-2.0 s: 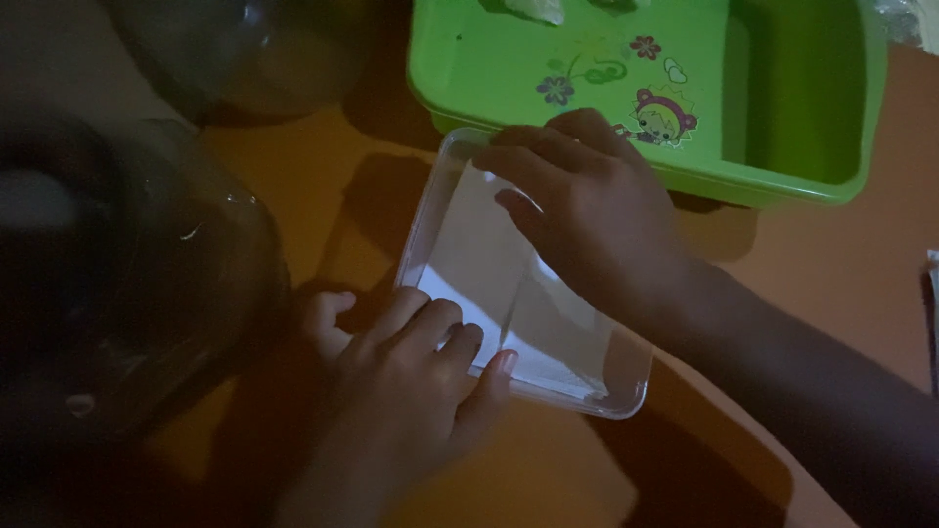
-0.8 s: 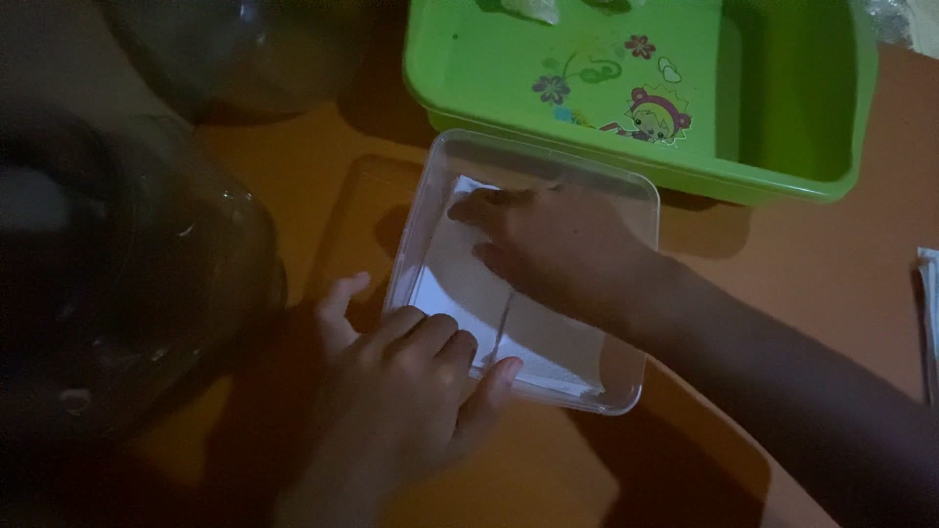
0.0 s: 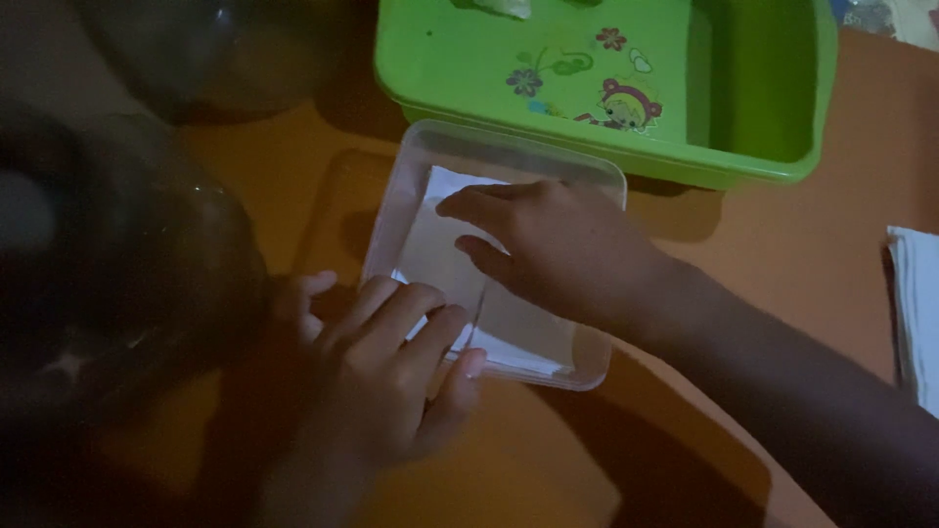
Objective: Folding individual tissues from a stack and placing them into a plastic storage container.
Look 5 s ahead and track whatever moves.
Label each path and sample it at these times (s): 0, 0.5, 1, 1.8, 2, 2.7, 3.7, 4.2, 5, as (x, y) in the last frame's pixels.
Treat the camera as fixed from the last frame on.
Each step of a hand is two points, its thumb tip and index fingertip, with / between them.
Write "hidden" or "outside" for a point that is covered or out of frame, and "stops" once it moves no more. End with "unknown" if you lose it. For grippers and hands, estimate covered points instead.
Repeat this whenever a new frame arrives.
left hand: (469, 344)/(456, 338) (517, 365)/(506, 351) (672, 423)/(635, 424) (802, 405)/(782, 386) (770, 371)/(758, 372) (728, 351)/(727, 360) (729, 349)/(721, 362) (755, 357)/(755, 369) (797, 373)/(791, 363)
right hand: (468, 246)/(442, 209) (553, 289)/(535, 278) (713, 360)/(702, 342) (842, 407)/(834, 386) (847, 388)/(824, 373) (793, 373)/(771, 369) (795, 374)/(776, 371) (791, 372)/(773, 370) (867, 409)/(840, 376)

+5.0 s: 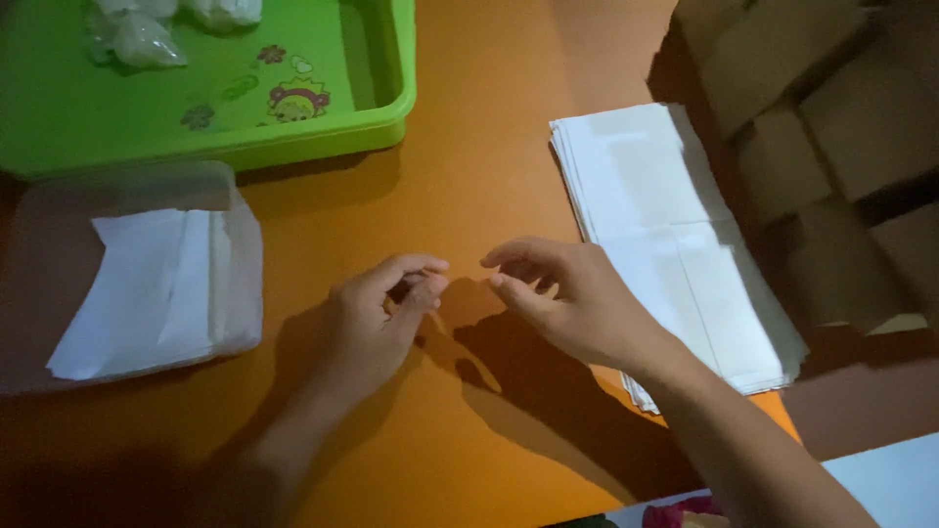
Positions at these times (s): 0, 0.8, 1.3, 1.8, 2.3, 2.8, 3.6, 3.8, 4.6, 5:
left hand: (439, 272)/(446, 266) (617, 249)/(615, 236) (627, 262)/(624, 216) (626, 269)/(631, 236) (629, 275)/(634, 230) (634, 269)/(638, 223) (616, 256)/(627, 224) (618, 255)/(627, 224) (604, 225)/(608, 203) (590, 230)/(592, 188)
right hand: (499, 279)/(483, 261) (721, 185)/(715, 162) (702, 216)/(719, 170) (687, 223)/(697, 189) (686, 224)/(691, 193) (702, 211)/(704, 191) (743, 199)/(760, 172) (744, 205)/(791, 162) (721, 198)/(746, 150) (695, 200)/(717, 136)

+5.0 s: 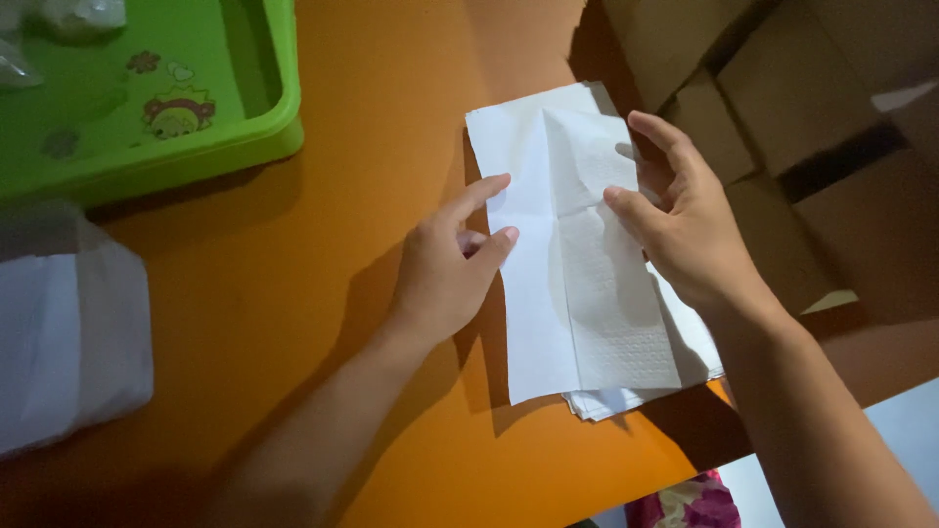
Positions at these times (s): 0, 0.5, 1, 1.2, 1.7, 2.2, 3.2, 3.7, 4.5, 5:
white paper tissue: (569, 235) (492, 245) (348, 297) (331, 303) (341, 317) (333, 312) (334, 299) (333, 303) (341, 340) (342, 349)
left hand: (506, 232)/(507, 185) (427, 249)/(428, 186) (287, 308)/(284, 241) (275, 313)/(266, 266) (271, 310)/(272, 284) (259, 302)/(248, 263) (272, 306)/(222, 251) (267, 309)/(250, 249) (245, 320)/(267, 320) (248, 301)/(263, 299)
right hand: (611, 190)/(629, 118) (560, 195)/(569, 101) (426, 246)/(413, 143) (392, 266)/(383, 185) (397, 276)/(402, 198) (416, 275)/(420, 199) (405, 276)/(391, 232) (417, 272)/(397, 275) (447, 273)/(410, 292) (441, 258)/(417, 266)

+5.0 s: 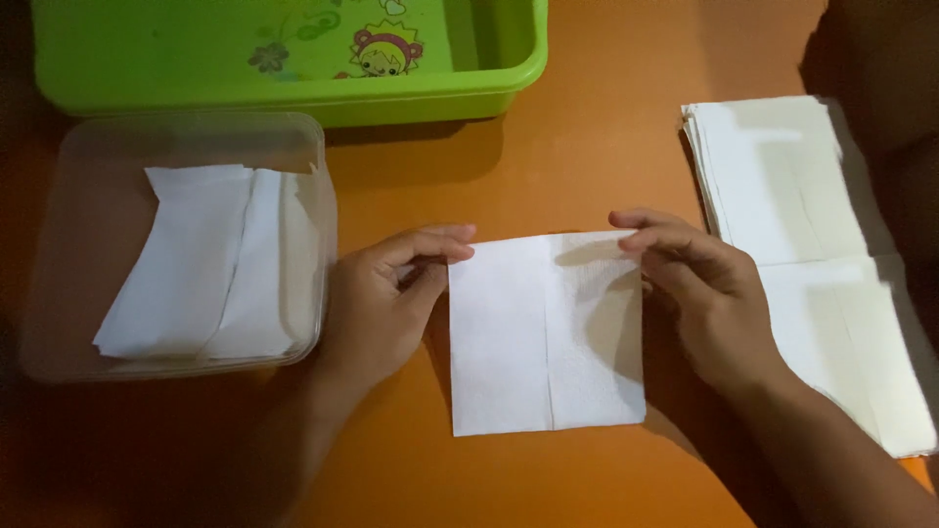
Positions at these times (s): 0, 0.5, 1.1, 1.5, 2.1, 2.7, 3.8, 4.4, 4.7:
white paper tissue: (546, 331) (550, 341) (572, 380) (552, 393) (550, 394) (565, 382) (556, 389) (564, 383) (552, 405)
left hand: (448, 259)/(469, 260) (466, 267)/(468, 244) (484, 307)/(501, 253) (447, 313)/(478, 253) (452, 322)/(483, 276) (453, 322)/(484, 272) (451, 327)/(485, 277) (447, 321)/(485, 275) (446, 329)/(487, 280)
right hand: (647, 257)/(626, 261) (629, 254)/(627, 224) (618, 272)/(597, 245) (540, 337)/(532, 285) (531, 359)/(526, 306) (579, 309)/(597, 287) (541, 348)/(541, 304) (580, 301)/(583, 254) (514, 377)/(507, 318)

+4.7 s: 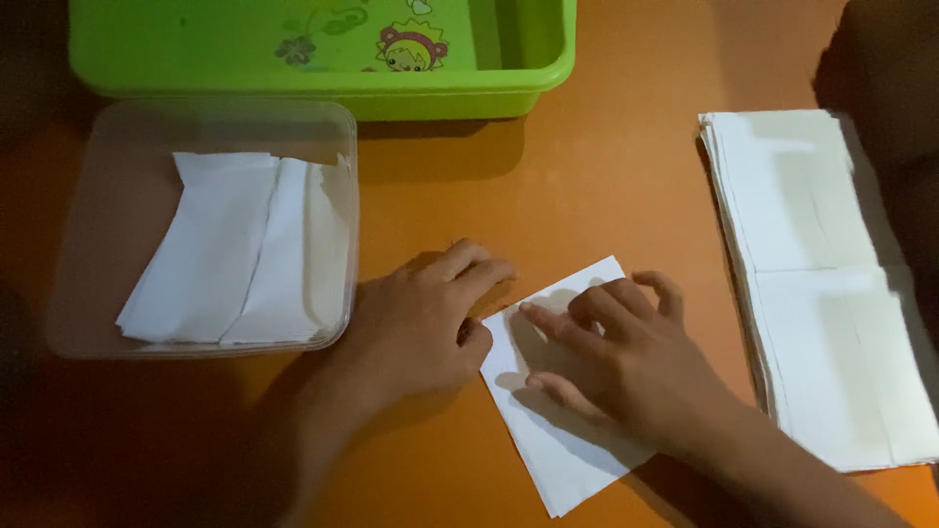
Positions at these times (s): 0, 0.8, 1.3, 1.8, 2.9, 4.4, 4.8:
white paper tissue: (572, 403) (587, 383) (574, 408) (581, 389) (566, 402) (569, 294) (560, 298)
left hand: (468, 325)/(508, 279) (469, 326)/(504, 286) (471, 324)/(509, 277) (474, 324)/(509, 277) (534, 335)/(542, 286) (464, 243)/(486, 231) (495, 263)/(494, 241)
right hand: (534, 375)/(529, 316) (598, 308)/(606, 262) (523, 383)/(516, 315) (563, 338)/(560, 295) (588, 316)/(571, 301) (657, 296)/(629, 247) (637, 265)/(645, 216)

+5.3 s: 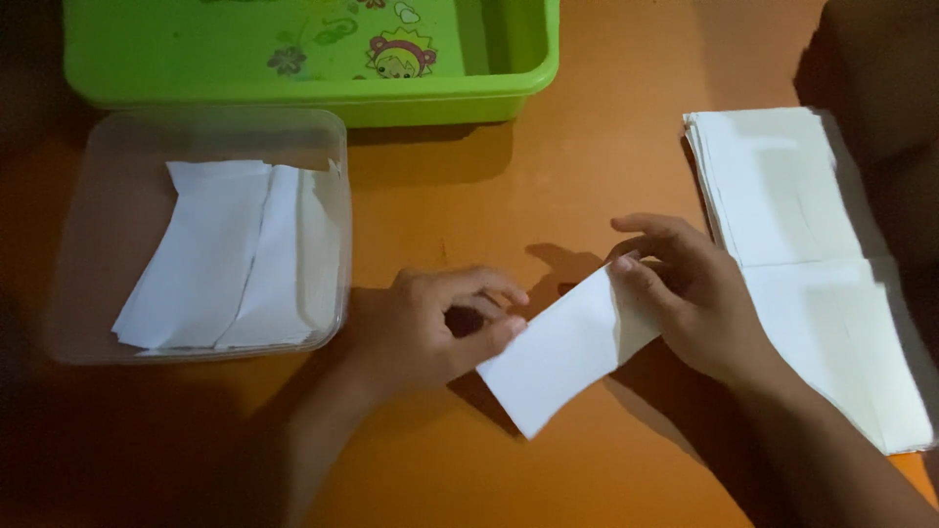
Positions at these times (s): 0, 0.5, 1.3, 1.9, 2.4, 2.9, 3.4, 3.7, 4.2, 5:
white paper tissue: (572, 345) (559, 360) (550, 363) (558, 359) (553, 356) (556, 360) stops
left hand: (515, 325)/(518, 310) (493, 350)/(494, 348) (485, 371)/(457, 369) (489, 374)/(457, 371) (488, 383)/(453, 372) (488, 388)/(452, 369) (489, 385)/(450, 367) (495, 377)/(456, 371) (491, 387)/(454, 371) (491, 386)/(452, 369)
right hand: (623, 260)/(612, 229) (594, 305)/(570, 266) (561, 354)/(533, 319) (580, 297)/(569, 245) (528, 414)/(514, 370) (558, 349)/(543, 312) (577, 306)/(567, 260) (548, 375)/(522, 319) (548, 368)/(525, 326) (583, 297)/(581, 249)

